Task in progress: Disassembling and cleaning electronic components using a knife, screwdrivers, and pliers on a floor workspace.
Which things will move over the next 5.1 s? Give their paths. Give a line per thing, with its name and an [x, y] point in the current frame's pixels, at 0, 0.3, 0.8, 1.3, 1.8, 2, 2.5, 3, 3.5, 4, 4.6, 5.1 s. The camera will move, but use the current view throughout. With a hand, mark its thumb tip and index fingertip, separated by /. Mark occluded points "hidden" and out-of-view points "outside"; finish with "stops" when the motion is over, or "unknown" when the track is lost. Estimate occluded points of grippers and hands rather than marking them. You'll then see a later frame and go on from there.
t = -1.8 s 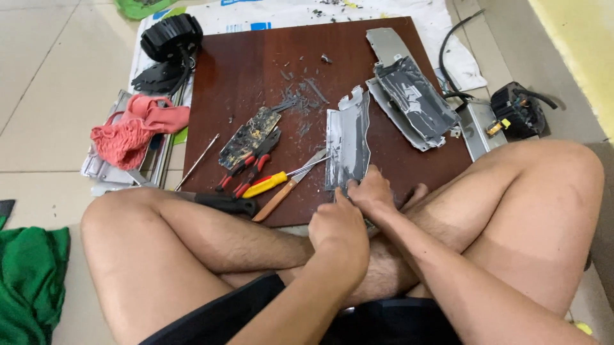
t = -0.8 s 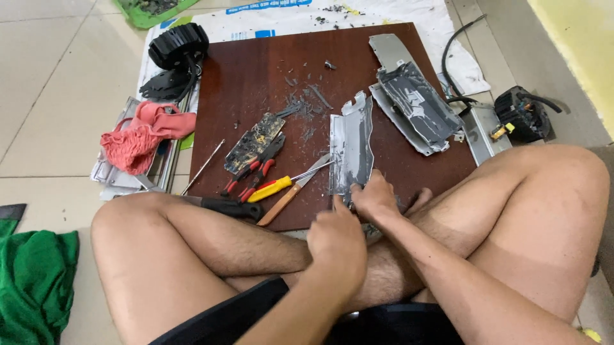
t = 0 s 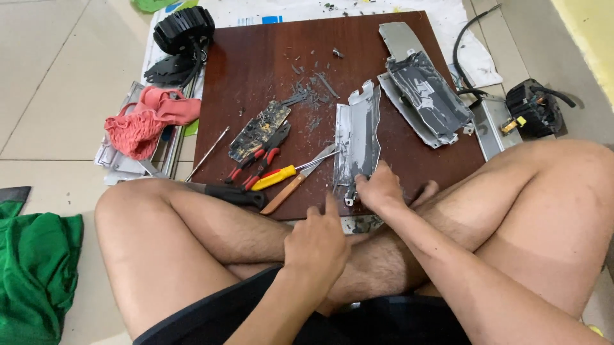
blue-handled long screwdriver: [323, 210] [330, 203] [332, 206] [333, 205] [331, 202] [335, 208] [338, 207] [337, 210] [307, 179] [247, 125] [242, 134] [242, 134]
wooden-handled knife: [298, 179] [298, 179] [298, 179] [298, 179] [298, 179] [298, 179] [298, 179] [298, 179] [298, 179] [298, 179] [269, 174] [298, 143]
yellow-handled screwdriver: [291, 171] [291, 171] [291, 171] [291, 171] [291, 171] [291, 171] [291, 171] [291, 171] [291, 171] [291, 171] [271, 147] [265, 153]
left hand: [362, 234]/[324, 195] [343, 227]/[330, 195] [338, 230]/[327, 200] [342, 229]/[330, 202] [347, 233]/[330, 197] [352, 238]/[335, 203] [350, 241]/[337, 205] [341, 237]/[338, 204] [308, 197]/[318, 170] [241, 148]/[237, 133] [277, 161]/[271, 153] [307, 149]/[303, 139]
right hand: [362, 180]/[371, 174] [361, 181]/[370, 176] [359, 186]/[367, 180] [357, 183]/[369, 179] [360, 177]/[371, 174] [360, 174]/[371, 171] [362, 175]/[372, 171] [357, 179]/[367, 177] [365, 176]/[374, 171] [391, 167]/[401, 160] [390, 163]/[400, 149] [381, 164]/[391, 149]

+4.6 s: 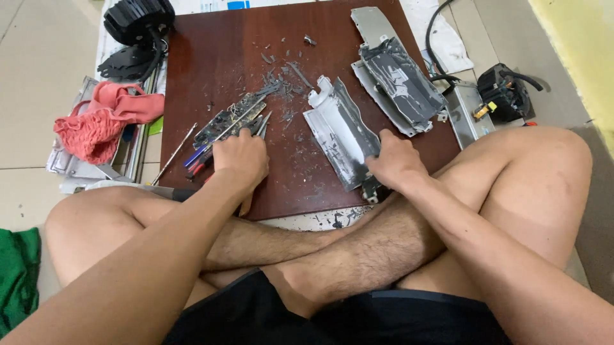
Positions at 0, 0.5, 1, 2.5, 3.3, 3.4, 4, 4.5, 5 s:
bent grey metal casing panel: [343, 136] [337, 137] [331, 133] [328, 134] [327, 136] stops
wooden-handled knife: [251, 175] [282, 144] [261, 169] [270, 180] [268, 173] [264, 175] [254, 160] [260, 163] [261, 162]
left hand: [258, 159]/[251, 152] [289, 147]/[284, 137] [305, 161]/[289, 169] [313, 177]/[300, 179] [313, 168]/[295, 175] [307, 161]/[289, 168] [303, 157]/[290, 158] [309, 159]/[297, 161] [308, 163]/[298, 168]
right hand: [372, 159]/[382, 145] [363, 161]/[373, 146] [362, 161]/[365, 144] [360, 160]/[363, 141] [359, 163]/[362, 147] stops

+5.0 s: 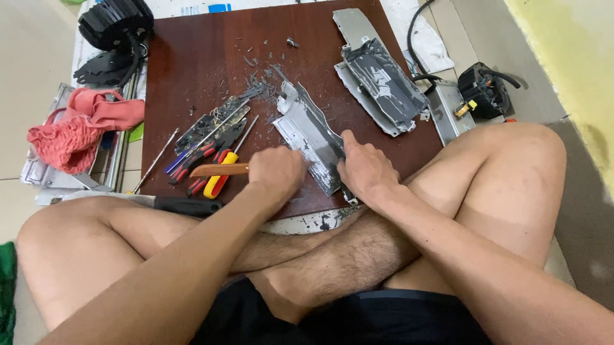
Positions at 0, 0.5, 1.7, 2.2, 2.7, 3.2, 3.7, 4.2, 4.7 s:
wooden-handled knife: [248, 168] [251, 180] [252, 181] [257, 174] [244, 177] [240, 172] [241, 179] [242, 175] [237, 181]

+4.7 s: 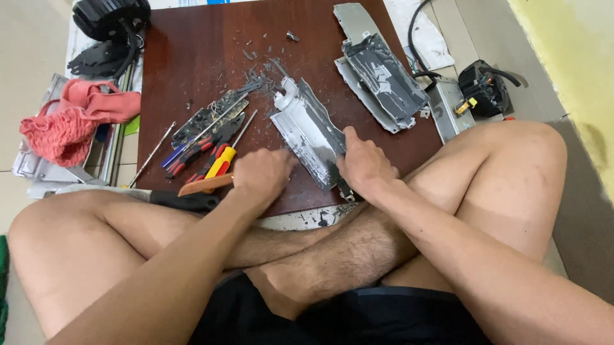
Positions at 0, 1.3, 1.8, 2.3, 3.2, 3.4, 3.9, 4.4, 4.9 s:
left hand: [291, 163]/[283, 166] [290, 166]/[275, 173] [286, 166]/[271, 169] [284, 159]/[269, 164] [292, 171]/[279, 174] [289, 172]/[279, 177] [286, 168]/[271, 173] [286, 170]/[273, 173] [290, 173]/[279, 177]

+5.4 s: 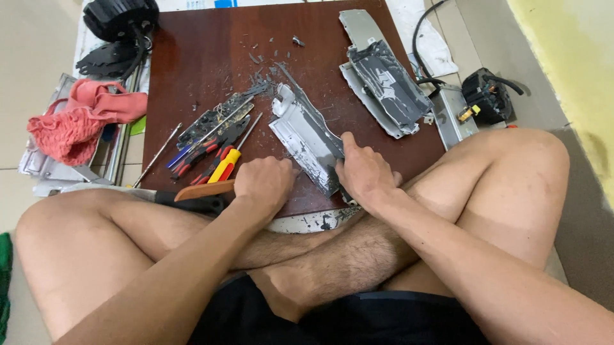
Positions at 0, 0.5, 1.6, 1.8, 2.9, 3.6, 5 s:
left hand: [290, 174]/[279, 178] [292, 174]/[279, 179] [279, 170]/[277, 177] [279, 171]/[278, 178] [275, 168]/[264, 173] [287, 166]/[275, 172] [286, 175]/[283, 179]

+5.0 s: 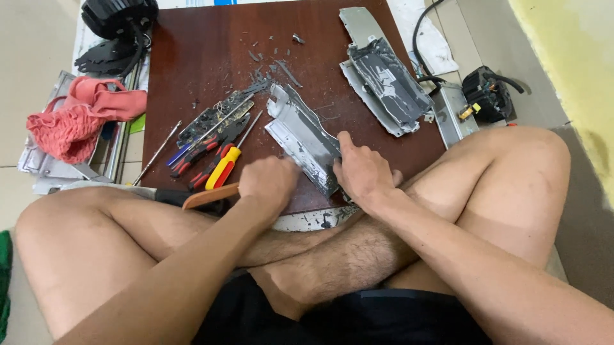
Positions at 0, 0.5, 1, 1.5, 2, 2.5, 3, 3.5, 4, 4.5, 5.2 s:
wooden-handled knife: [240, 188] [240, 181] [233, 175] [234, 179] [236, 187] [240, 188] [251, 188] [236, 194] [233, 191] [231, 189] [236, 192]
left hand: [286, 173]/[282, 178] [294, 173]/[285, 175] [281, 161]/[274, 168] [285, 160]/[279, 167] [293, 171]/[282, 174] [283, 177]/[277, 185] [290, 182]/[290, 185] [296, 177]/[283, 181] stops

